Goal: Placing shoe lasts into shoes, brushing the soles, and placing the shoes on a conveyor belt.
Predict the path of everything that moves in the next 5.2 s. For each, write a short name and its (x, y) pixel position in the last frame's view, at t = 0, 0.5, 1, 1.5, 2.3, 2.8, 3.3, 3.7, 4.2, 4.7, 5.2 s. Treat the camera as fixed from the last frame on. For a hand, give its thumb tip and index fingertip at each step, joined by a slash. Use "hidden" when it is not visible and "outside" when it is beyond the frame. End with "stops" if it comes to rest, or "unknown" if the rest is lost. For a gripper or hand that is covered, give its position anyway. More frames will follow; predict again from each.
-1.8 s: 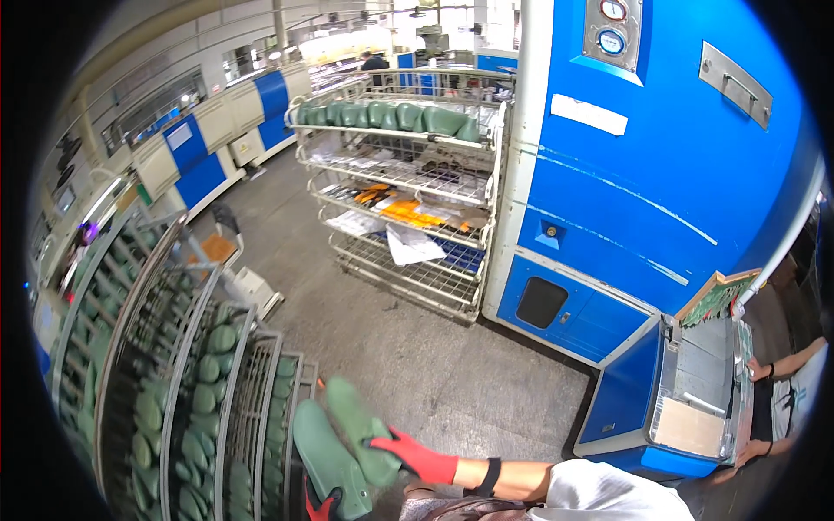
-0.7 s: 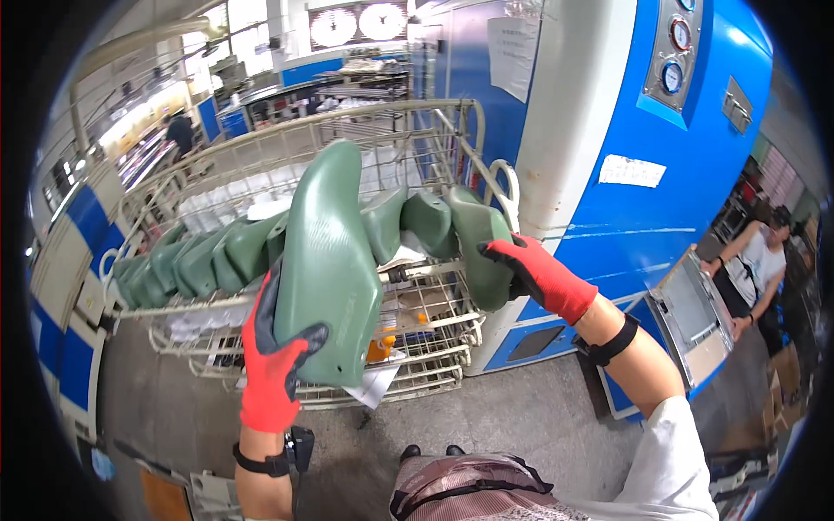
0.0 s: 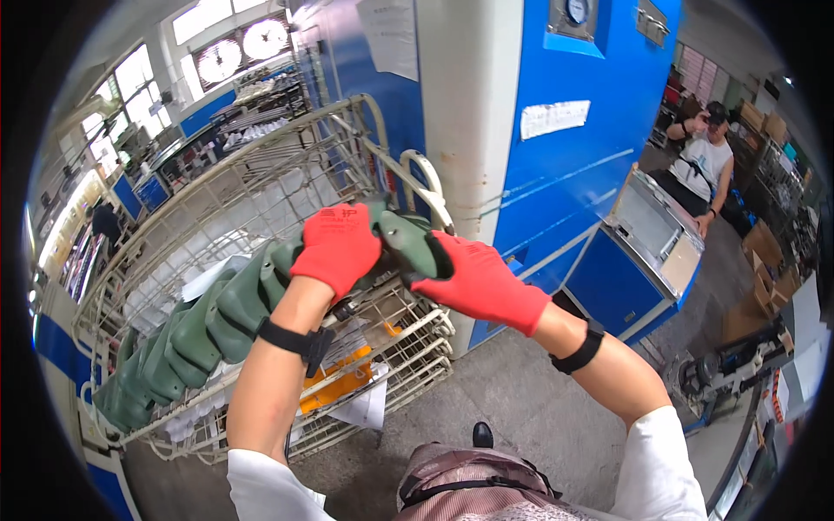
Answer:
green shoe last: (410, 245) (367, 217) hidden hidden hidden hidden hidden hidden hidden hidden hidden
left hand: (367, 231)/(356, 217) (336, 233)/(322, 204) (534, 350)/(523, 339) (680, 300)/(674, 302) (716, 281)/(714, 281) (725, 267)/(722, 270) (744, 269)/(739, 270) (746, 267)/(743, 270) (747, 276)/(744, 281) stops
right hand: (415, 286)/(434, 242) (405, 259)/(401, 244) (607, 348)/(602, 326) (775, 314)/(763, 298) (807, 287)/(816, 279) unknown

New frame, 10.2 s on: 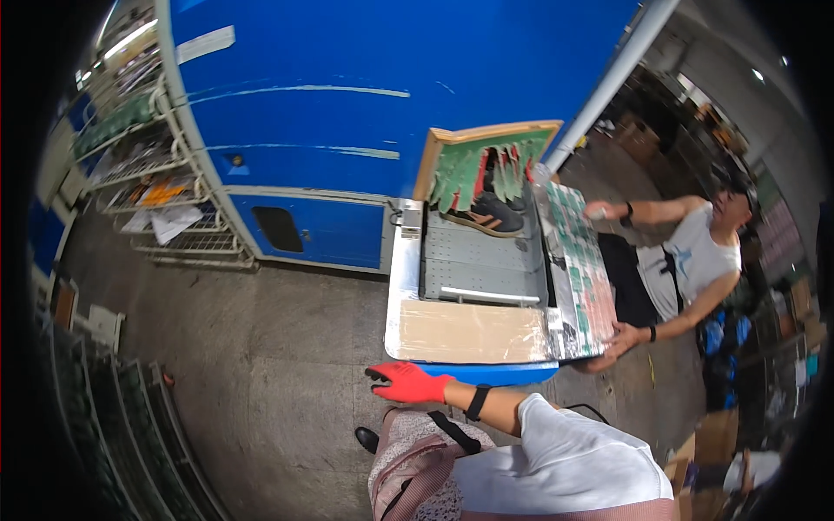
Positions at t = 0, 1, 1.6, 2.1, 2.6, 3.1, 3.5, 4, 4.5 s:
left hand: (339, 520)/(338, 516) (255, 363)/(261, 363) (249, 334)/(257, 331) (250, 341)/(262, 332) (247, 345)/(261, 335) (248, 350)/(262, 340) (263, 336)/(268, 337) stops
right hand: (375, 394)/(369, 373) (397, 336)/(409, 330) (444, 246)/(465, 247) (433, 299)/(455, 304) (435, 262)/(458, 261) (394, 312)/(412, 309) (374, 350)/(392, 349) (369, 352)/(389, 350) (365, 352)/(382, 351)

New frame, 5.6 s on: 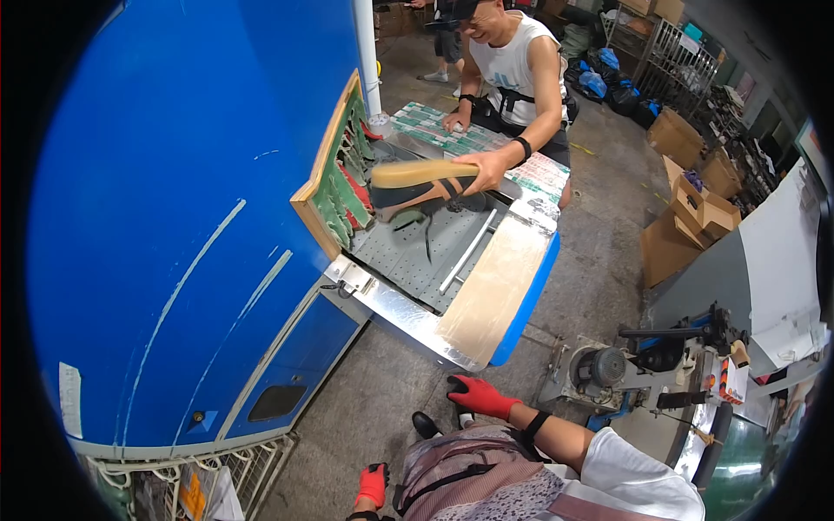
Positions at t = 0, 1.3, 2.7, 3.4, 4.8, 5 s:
left hand: (382, 465)/(386, 466) (392, 484)/(386, 471) (384, 476)/(388, 478) (384, 460)/(387, 462) stops
right hand: (449, 398)/(451, 380) (440, 391)/(441, 372) (480, 335)/(480, 325) stops

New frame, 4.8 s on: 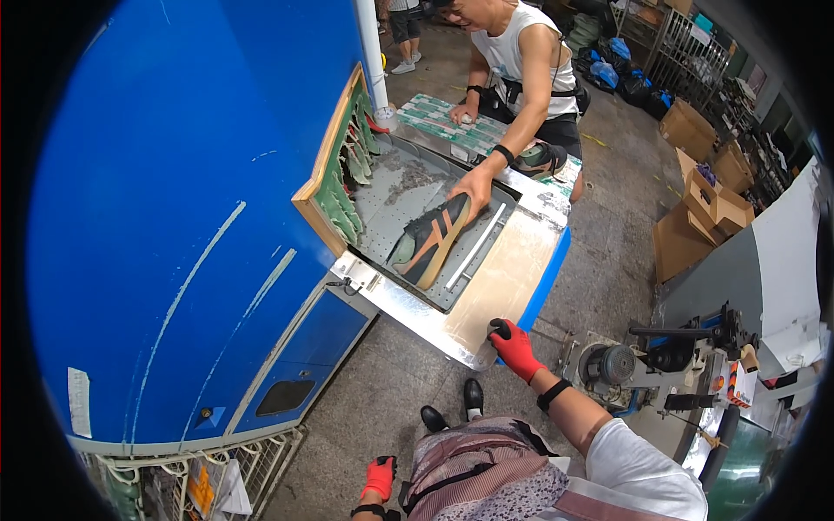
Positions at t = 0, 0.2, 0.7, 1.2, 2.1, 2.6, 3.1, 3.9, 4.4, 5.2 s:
left hand: (392, 458)/(395, 461) (392, 458)/(394, 460) (394, 457)/(398, 461) (395, 457)/(399, 461) (401, 470)/(392, 455) (395, 469)/(386, 452) (375, 451)/(380, 441) (417, 472)/(429, 459) (475, 406)/(458, 378) (397, 462)/(397, 460)
right hand: (492, 336)/(493, 324) (493, 336)/(493, 324) (491, 336)/(492, 323) (491, 338)/(492, 325) (492, 320)/(491, 307) (497, 298)/(496, 273) (531, 473)/(529, 478) (528, 496)/(528, 497) (528, 509)/(531, 509) (531, 512)/(532, 507)

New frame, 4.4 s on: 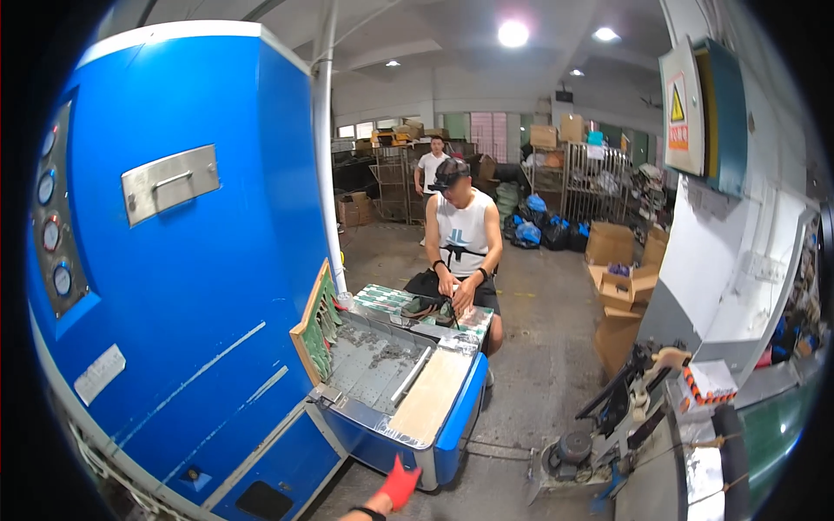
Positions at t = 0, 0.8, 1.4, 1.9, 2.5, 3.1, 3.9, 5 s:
left hand: (437, 473)/(421, 456) outside outside (289, 384)/(278, 372) (398, 429)/(400, 410) outside outside outside

